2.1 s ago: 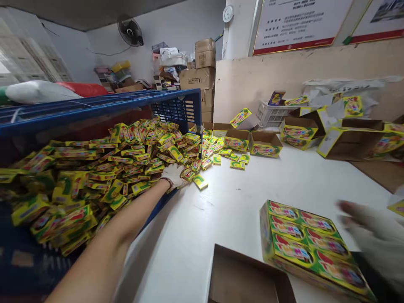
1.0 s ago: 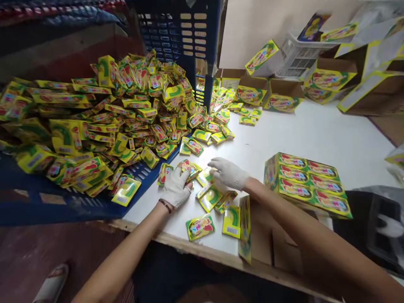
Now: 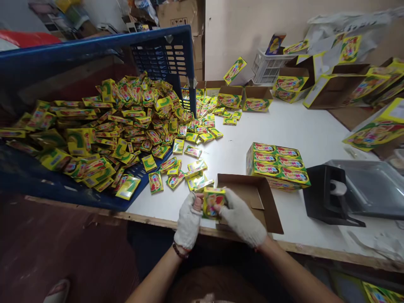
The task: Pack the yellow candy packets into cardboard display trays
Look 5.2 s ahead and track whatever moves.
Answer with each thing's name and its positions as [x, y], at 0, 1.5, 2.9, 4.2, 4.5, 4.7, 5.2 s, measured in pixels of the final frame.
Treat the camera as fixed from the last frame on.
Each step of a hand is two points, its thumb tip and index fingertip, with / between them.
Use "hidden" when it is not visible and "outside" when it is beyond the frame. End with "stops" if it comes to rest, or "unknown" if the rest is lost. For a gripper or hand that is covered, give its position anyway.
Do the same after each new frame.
stack of yellow candy packets: [213, 203] [200, 216] [195, 200] [191, 203] [190, 207] [189, 209] [216, 203]
left hand: [201, 197]/[203, 198] [201, 194]/[201, 180] [182, 185]/[182, 189] [182, 204]/[178, 188] [176, 194]/[167, 184] [179, 194]/[180, 186] [178, 188]/[171, 182]
right hand: [218, 201]/[216, 193] [211, 222]/[203, 217] [191, 204]/[197, 192] unknown

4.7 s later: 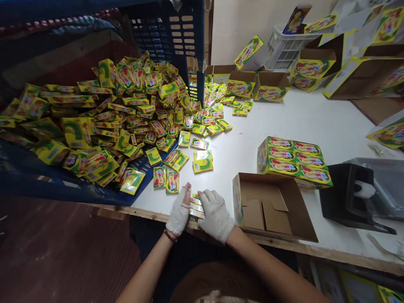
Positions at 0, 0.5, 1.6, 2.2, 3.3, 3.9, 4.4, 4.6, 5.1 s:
stack of yellow candy packets: [197, 207] [231, 205] [251, 208] [260, 221] [254, 219] [250, 216] [251, 215] [251, 216] [244, 217]
yellow candy packet: [172, 181] [174, 178] [228, 183] [256, 188] [242, 190] [247, 186] [242, 186] [240, 186] [236, 185]
yellow candy packet: [159, 177] [161, 175] [171, 178] stops
left hand: [186, 191]/[187, 182] [185, 184]/[177, 177] [227, 195]/[213, 177] [249, 200]/[242, 179] [265, 248]/[258, 227] [231, 214]/[232, 199] [282, 246]/[257, 221] [278, 248]/[254, 220] [209, 177]/[211, 167]
right hand: [201, 215]/[198, 195] [226, 214]/[227, 184] [254, 195]/[252, 194] [255, 189]/[248, 178] [247, 191]/[240, 189] [266, 218]/[263, 209] [254, 196]/[249, 189] [252, 195]/[247, 188] [248, 197]/[242, 196]

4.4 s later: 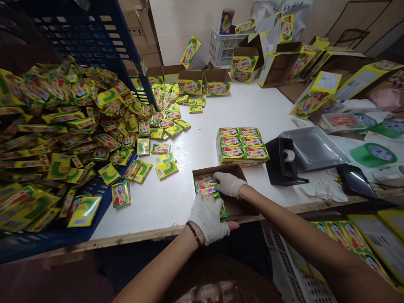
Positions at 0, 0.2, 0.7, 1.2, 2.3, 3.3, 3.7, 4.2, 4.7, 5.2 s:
stack of yellow candy packets: [217, 205] [217, 206] [209, 210] [209, 210] [203, 212] stops
yellow candy packet: [167, 169] [167, 169] [168, 168] [199, 174] [192, 184] stops
yellow candy packet: [143, 173] [143, 173] [143, 173] [143, 173] [143, 173] [164, 182] [218, 200] [222, 209] stops
yellow candy packet: [133, 169] [133, 169] [133, 169] [133, 169] [133, 169] [133, 169] [133, 169] [170, 178] [198, 188] [222, 201]
left hand: [240, 225]/[221, 209] [238, 228]/[220, 210] [173, 181]/[173, 172] [186, 177]/[186, 172] [215, 227]/[207, 212] [155, 182]/[155, 178] [190, 199]/[195, 184] [176, 184]/[168, 172] [203, 188]/[193, 179] [216, 198]/[217, 195]
right hand: [217, 187]/[214, 182] [216, 187]/[212, 181] [212, 190]/[209, 190] [199, 178]/[195, 175] [199, 184]/[195, 180] [195, 177]/[191, 175] [216, 198]/[220, 198] [228, 212]/[222, 207] [215, 194]/[214, 198] [214, 183]/[205, 181]

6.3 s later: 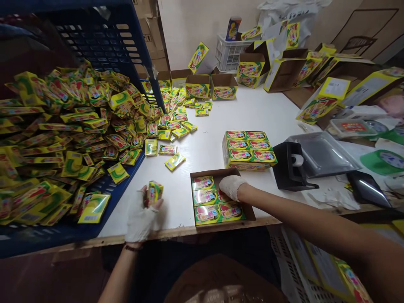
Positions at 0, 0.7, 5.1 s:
yellow candy packet: [155, 194] [218, 179] hidden
left hand: [159, 198]/[148, 185] [210, 187]/[210, 181] [201, 136]/[198, 134]
right hand: [227, 199]/[227, 196] [227, 177]/[225, 177] unknown

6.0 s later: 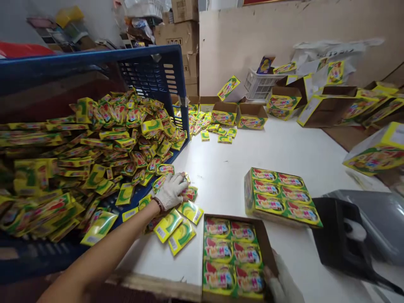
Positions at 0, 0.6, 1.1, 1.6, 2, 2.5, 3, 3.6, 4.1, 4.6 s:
yellow candy packet: hidden [246, 241] [244, 253] hidden hidden hidden hidden hidden hidden hidden
yellow candy packet: [182, 237] [182, 237] [183, 235] [236, 243] [245, 248] hidden hidden hidden hidden hidden
yellow candy packet: [168, 225] [168, 225] [168, 225] [168, 225] [171, 221] [216, 238] [254, 227] [246, 233] hidden hidden
yellow candy packet: hidden hidden hidden hidden hidden [157, 233] [157, 233] [157, 233] [155, 235] [172, 229]
left hand: [186, 195]/[189, 185] [229, 253]/[226, 240] [180, 248]/[178, 239] [227, 257]/[234, 238] [170, 229]/[167, 214] [209, 244]/[202, 216] [254, 268]/[248, 258] [258, 292]/[246, 275] [170, 235]/[174, 225] [173, 233]/[168, 218]

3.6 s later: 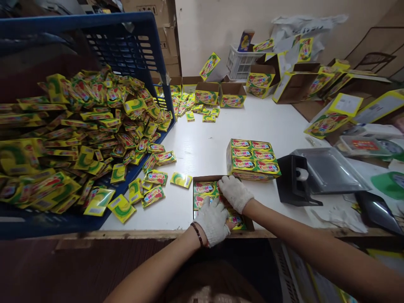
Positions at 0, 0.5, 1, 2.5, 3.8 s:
yellow candy packet: [153, 196] [151, 198] [166, 193] [188, 188] hidden
yellow candy packet: [135, 191] [135, 191] [135, 191] [135, 191] [205, 187]
left hand: [234, 223]/[226, 217] [164, 198]/[168, 191] [167, 197]/[161, 187] [197, 195]/[193, 186] [211, 218]/[206, 211]
right hand: [225, 189]/[222, 186] [227, 194]/[219, 188] [226, 194]/[221, 190] [205, 202]/[199, 186] [211, 186]/[205, 183]

